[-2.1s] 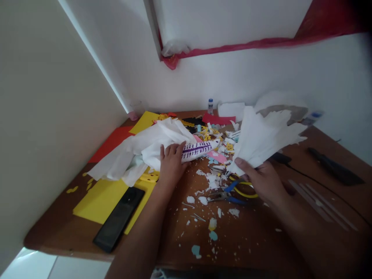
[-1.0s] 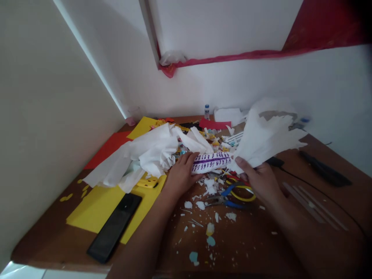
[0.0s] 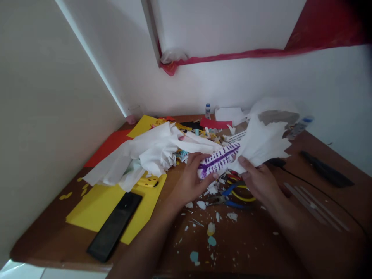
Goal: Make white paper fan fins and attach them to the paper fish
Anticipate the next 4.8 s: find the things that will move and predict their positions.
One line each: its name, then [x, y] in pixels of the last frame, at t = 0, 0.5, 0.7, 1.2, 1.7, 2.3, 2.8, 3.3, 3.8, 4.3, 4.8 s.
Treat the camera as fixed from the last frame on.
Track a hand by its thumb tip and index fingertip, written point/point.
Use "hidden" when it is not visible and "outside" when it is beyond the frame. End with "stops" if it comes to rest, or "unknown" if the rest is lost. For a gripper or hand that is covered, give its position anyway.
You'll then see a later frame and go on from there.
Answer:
white paper fish with purple markings: [220, 160] [224, 159] [224, 159] [209, 143] [206, 147] [213, 147] [209, 149] [209, 150] [205, 143] [212, 145] [226, 152]
white paper fan tail fin: [263, 143] [261, 141] [261, 142] [264, 141] [278, 142] [275, 142] [276, 143] [276, 144] [257, 143] stops
left hand: [216, 176]/[212, 158] [220, 183]/[215, 157] [222, 184]/[216, 158] [206, 167]/[207, 154] [206, 175]/[210, 161] [201, 175]/[212, 159] [203, 172]/[208, 157] [205, 174]/[213, 154] [203, 162]/[208, 155] [208, 171]/[214, 167] [215, 181]/[222, 174]
right hand: [239, 157]/[239, 153] [244, 153]/[243, 149] [245, 152]/[244, 149] [245, 153]/[244, 151] [246, 155]/[247, 152] [248, 154]/[247, 149] unknown

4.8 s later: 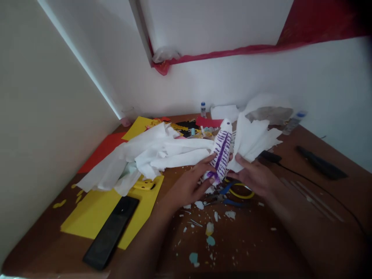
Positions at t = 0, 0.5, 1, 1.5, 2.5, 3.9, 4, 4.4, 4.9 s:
white paper fish with purple markings: [222, 151] [220, 163] [205, 162] [193, 160] stops
white paper fan tail fin: [253, 139] [243, 141] [250, 141] [267, 139] [282, 139] [283, 146] [284, 146] [281, 149] [276, 151]
left hand: [212, 181]/[219, 174] [196, 150]/[197, 137] unknown
right hand: [237, 153]/[232, 150] [234, 160]/[226, 156] [239, 152]/[231, 151] [246, 145]/[244, 148] [247, 146]/[247, 147] [247, 148]/[246, 150] [246, 148]/[245, 151] [245, 149]/[244, 151] [243, 150]/[242, 151]

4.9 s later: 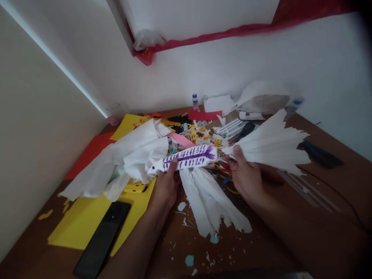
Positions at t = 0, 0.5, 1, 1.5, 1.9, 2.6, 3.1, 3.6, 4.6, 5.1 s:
white paper fish with purple markings: [185, 159] [185, 158] [185, 158] [185, 158] [185, 158] [181, 156] [181, 156] [181, 156] [182, 144] [195, 143]
white paper fan tail fin: [272, 144] [270, 144] [266, 144] [263, 143] [262, 143] [255, 137] [253, 137] [252, 138] [274, 150] [176, 229]
left hand: [177, 159]/[178, 159] [177, 159]/[178, 160] [177, 159]/[179, 160] [177, 159]/[178, 160] [176, 159]/[178, 160] [173, 158]/[175, 159] [174, 159]/[175, 159] [174, 158]/[175, 159] [168, 140]/[173, 144] [194, 119]/[195, 117]
right hand: [236, 146]/[236, 146] [233, 146]/[235, 146] [232, 147]/[233, 146] [230, 147]/[231, 146] [229, 146]/[228, 147] [232, 147]/[229, 151] [230, 148]/[227, 153] [228, 147]/[226, 153] [220, 156]/[219, 152] [223, 158]/[212, 158]

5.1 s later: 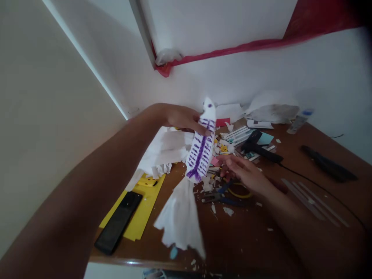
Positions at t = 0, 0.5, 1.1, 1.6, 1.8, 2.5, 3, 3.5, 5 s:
white paper fish with purple markings: [202, 145] [226, 153] [237, 147] [213, 156] [203, 159] [189, 158] [189, 160] [189, 160] [167, 141]
white paper fan tail fin: [181, 217] [173, 190] [166, 153] [148, 163] [144, 156] [136, 167] [138, 169] [138, 169] [97, 161]
right hand: [226, 160]/[217, 160] [224, 161]/[224, 162] [231, 153]/[230, 154] [226, 160]/[224, 158] [235, 150]/[236, 147] [230, 158]/[228, 151] [230, 159]/[228, 153] [238, 159]/[238, 155] [230, 163]/[228, 163]

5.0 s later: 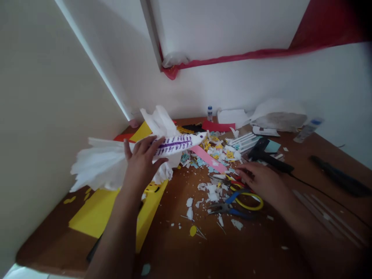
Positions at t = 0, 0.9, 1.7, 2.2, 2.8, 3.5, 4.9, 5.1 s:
white paper fish with purple markings: [173, 144] [155, 146] [164, 156] stops
white paper fan tail fin: [99, 164] [84, 180] [112, 179] stops
white tissue sheet with torn edge: [164, 168] [166, 168] [215, 188] [215, 185] [223, 183] [216, 174] [198, 198] [201, 196]
left hand: [164, 157]/[164, 139] [149, 158]/[144, 144] [209, 171]/[205, 153] [208, 171]/[207, 168] [203, 165]/[202, 164] [197, 162]/[195, 160] [177, 166]/[174, 160] [170, 180]/[175, 162]
right hand: [238, 171]/[235, 170] [185, 166]/[180, 167] [235, 186]/[225, 181] [232, 180]/[223, 168] [247, 159]/[242, 161] [237, 166]/[235, 169] unknown

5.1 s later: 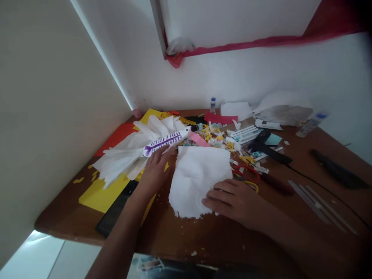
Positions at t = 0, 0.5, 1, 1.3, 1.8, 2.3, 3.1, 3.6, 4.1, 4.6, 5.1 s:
white tissue sheet with torn edge: [199, 178] [206, 174] [206, 173] [206, 172] [205, 173] [206, 169] [205, 170] [204, 169] [198, 174] [194, 170] [192, 154]
blue-handled pliers: [221, 194] [221, 194] [221, 194] [221, 194] [221, 194] [221, 194] [221, 194] [221, 194] [221, 194] [221, 187] [234, 166]
left hand: [170, 165]/[175, 149] [203, 227]/[204, 194] [195, 194]/[196, 194] [197, 185]/[197, 182] [200, 195]/[203, 191] [199, 188]/[198, 187] [195, 187]/[195, 184] [194, 184]/[195, 181] [184, 190]/[189, 187] [174, 178]/[178, 174] [167, 167]/[168, 164]
right hand: [216, 204]/[204, 203] [224, 199]/[222, 194] [221, 192]/[227, 195] [220, 185]/[218, 182] [218, 191]/[219, 190] [219, 186]/[217, 186] [220, 189]/[220, 188] [220, 180]/[218, 181] [218, 187]/[216, 185] [223, 194]/[220, 184] [232, 168]/[235, 165]

